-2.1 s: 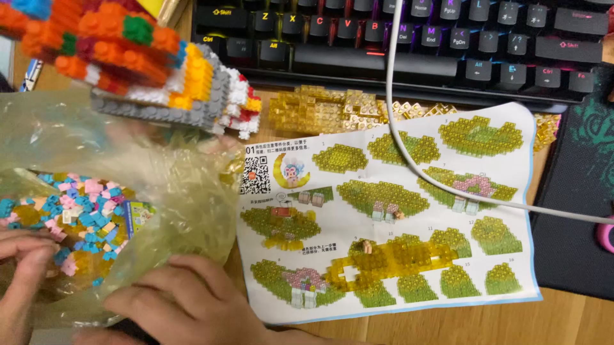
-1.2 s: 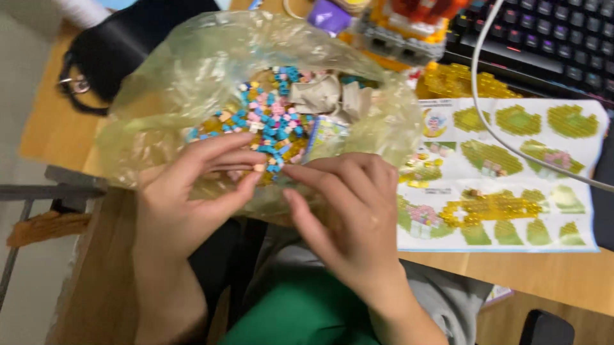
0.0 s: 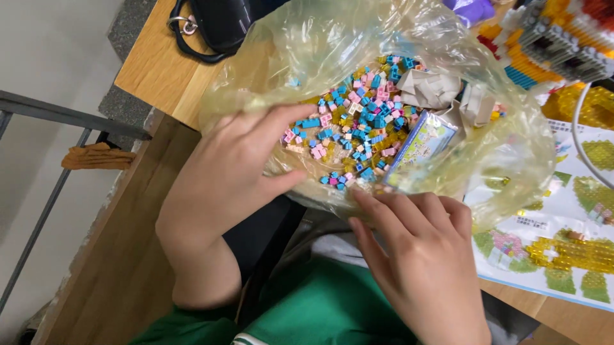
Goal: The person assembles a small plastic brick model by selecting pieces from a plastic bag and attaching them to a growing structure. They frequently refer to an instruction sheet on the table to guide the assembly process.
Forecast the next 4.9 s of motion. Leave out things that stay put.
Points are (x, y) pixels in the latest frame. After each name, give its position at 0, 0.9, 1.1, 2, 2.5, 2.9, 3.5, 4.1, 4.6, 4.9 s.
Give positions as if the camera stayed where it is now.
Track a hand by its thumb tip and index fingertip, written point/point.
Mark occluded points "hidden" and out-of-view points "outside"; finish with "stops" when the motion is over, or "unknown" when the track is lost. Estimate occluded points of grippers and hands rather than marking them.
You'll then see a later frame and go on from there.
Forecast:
tiny peach brick: hidden hidden hidden hidden (349, 159) (371, 184) (600, 310) outside outside outside
left hand: (299, 174)/(313, 114) (309, 169)/(313, 121) (321, 154)/(319, 149) (319, 149)/(323, 142) (341, 156)/(347, 150) (363, 181)/(367, 174) (336, 152)/(338, 112) outside outside outside
right hand: (353, 220)/(353, 191) (374, 223)/(367, 195) (376, 206)/(371, 194) (380, 174)/(374, 157) (373, 178)/(373, 163) (370, 183)/(394, 176) (584, 303)/outside outside outside outside

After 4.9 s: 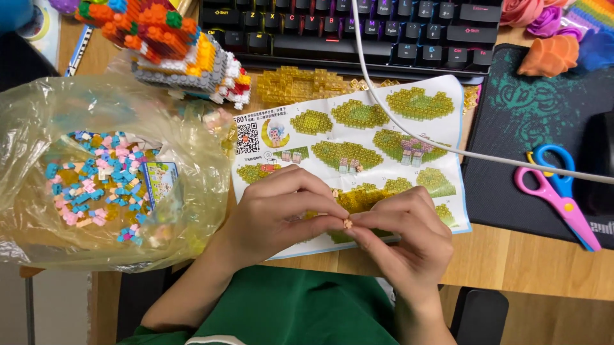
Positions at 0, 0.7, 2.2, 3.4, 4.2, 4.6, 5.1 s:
tiny peach brick: (347, 223) (329, 205) (337, 213) (342, 220) (356, 248) (362, 254) (366, 243)
tiny peach brick: (359, 169) (359, 169) (344, 217) (348, 217) hidden hidden (370, 239)
left hand: (343, 224)/(345, 214) (323, 206)/(327, 205) (330, 214)/(336, 211) (335, 220)/(340, 217) (350, 258)/(357, 251) (355, 256)/(355, 255) (327, 235)/(335, 220)
right hand: (346, 225)/(356, 220) (366, 180)/(374, 172) (341, 216)/(348, 215) (345, 222)/(357, 211) (360, 249)/(365, 245) (358, 251)/(373, 250) (370, 241)/(376, 239)

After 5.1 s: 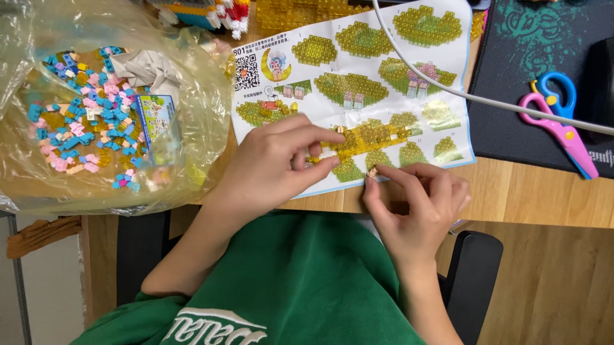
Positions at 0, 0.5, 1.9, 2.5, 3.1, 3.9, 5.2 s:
tiny peach brick: (371, 172) (373, 175) (364, 155) hidden hidden hidden hidden
tiny peach brick: (374, 171) (377, 173) (368, 154) hidden hidden hidden hidden
left hand: (334, 159)/(342, 142) (337, 158)/(345, 123) (339, 162)/(363, 142) (341, 163)/(353, 134) (343, 163)/(353, 138) (340, 161)/(352, 133) (351, 158)/(354, 152)
right hand: (375, 171)/(381, 167) (372, 177)/(383, 170) (364, 156)/(374, 153) (355, 181)/(367, 162) (360, 189)/(359, 159) (363, 188)/(369, 156) (390, 174)/(384, 164)

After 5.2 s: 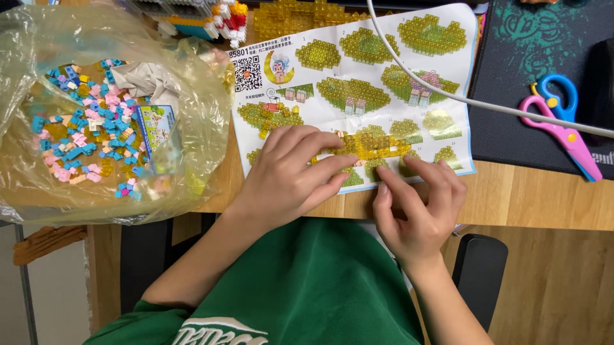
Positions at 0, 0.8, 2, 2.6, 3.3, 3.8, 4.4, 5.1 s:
translucent yellow brick assembly: (363, 147) (360, 149) (362, 141) (365, 144) (370, 149) (372, 155) stops
tiny peach brick: hidden hidden (361, 156) (364, 160) (367, 169) (368, 173) stops
tiny peach brick: hidden hidden (368, 156) (370, 160) (374, 169) (375, 173) stops
left hand: (348, 166)/(350, 160) (338, 160)/(353, 136) (345, 159)/(319, 118) (343, 163)/(315, 119) (350, 172)/(322, 140) (350, 174)/(330, 148) (349, 175)/(336, 153) (349, 181)/(332, 153)
right hand: (387, 180)/(381, 170) (395, 183)/(389, 172) (408, 155)/(452, 119) (408, 162)/(445, 131) (392, 170)/(445, 137) (381, 173)/(445, 139) (383, 173)/(440, 140) (383, 175)/(438, 142)

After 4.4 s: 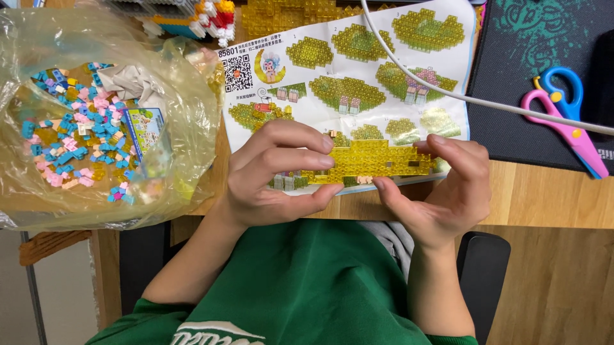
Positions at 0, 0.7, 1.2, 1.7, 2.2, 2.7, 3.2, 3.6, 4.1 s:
left hand: (341, 182)/(326, 161) (341, 189)/(322, 160) (338, 189)/(320, 163) (340, 192)/(321, 165) (340, 192)/(321, 165) (340, 192)/(321, 165) (340, 190)/(320, 167) (340, 192)/(321, 165) (340, 195)/(319, 170)
right hand: (378, 177)/(436, 144) (378, 180)/(434, 145) (379, 179)/(434, 148) (381, 181)/(435, 152) (385, 182)/(441, 153) (384, 183)/(452, 152) (383, 185)/(450, 151) (383, 184)/(446, 151) (382, 184)/(441, 152)

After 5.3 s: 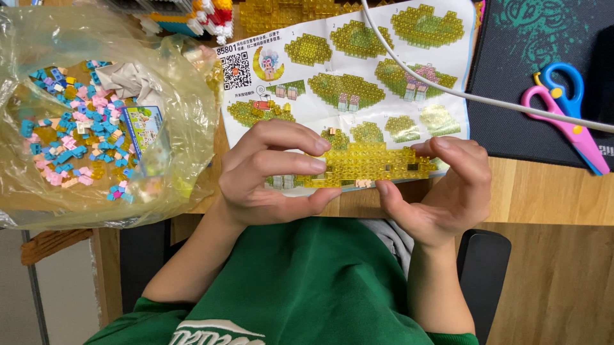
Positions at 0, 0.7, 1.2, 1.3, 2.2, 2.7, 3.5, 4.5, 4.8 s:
left hand: (338, 191)/(317, 166) (339, 190)/(318, 165) (337, 191)/(319, 167) (338, 192)/(317, 167) (342, 186)/(327, 159) (340, 187)/(325, 161) stops

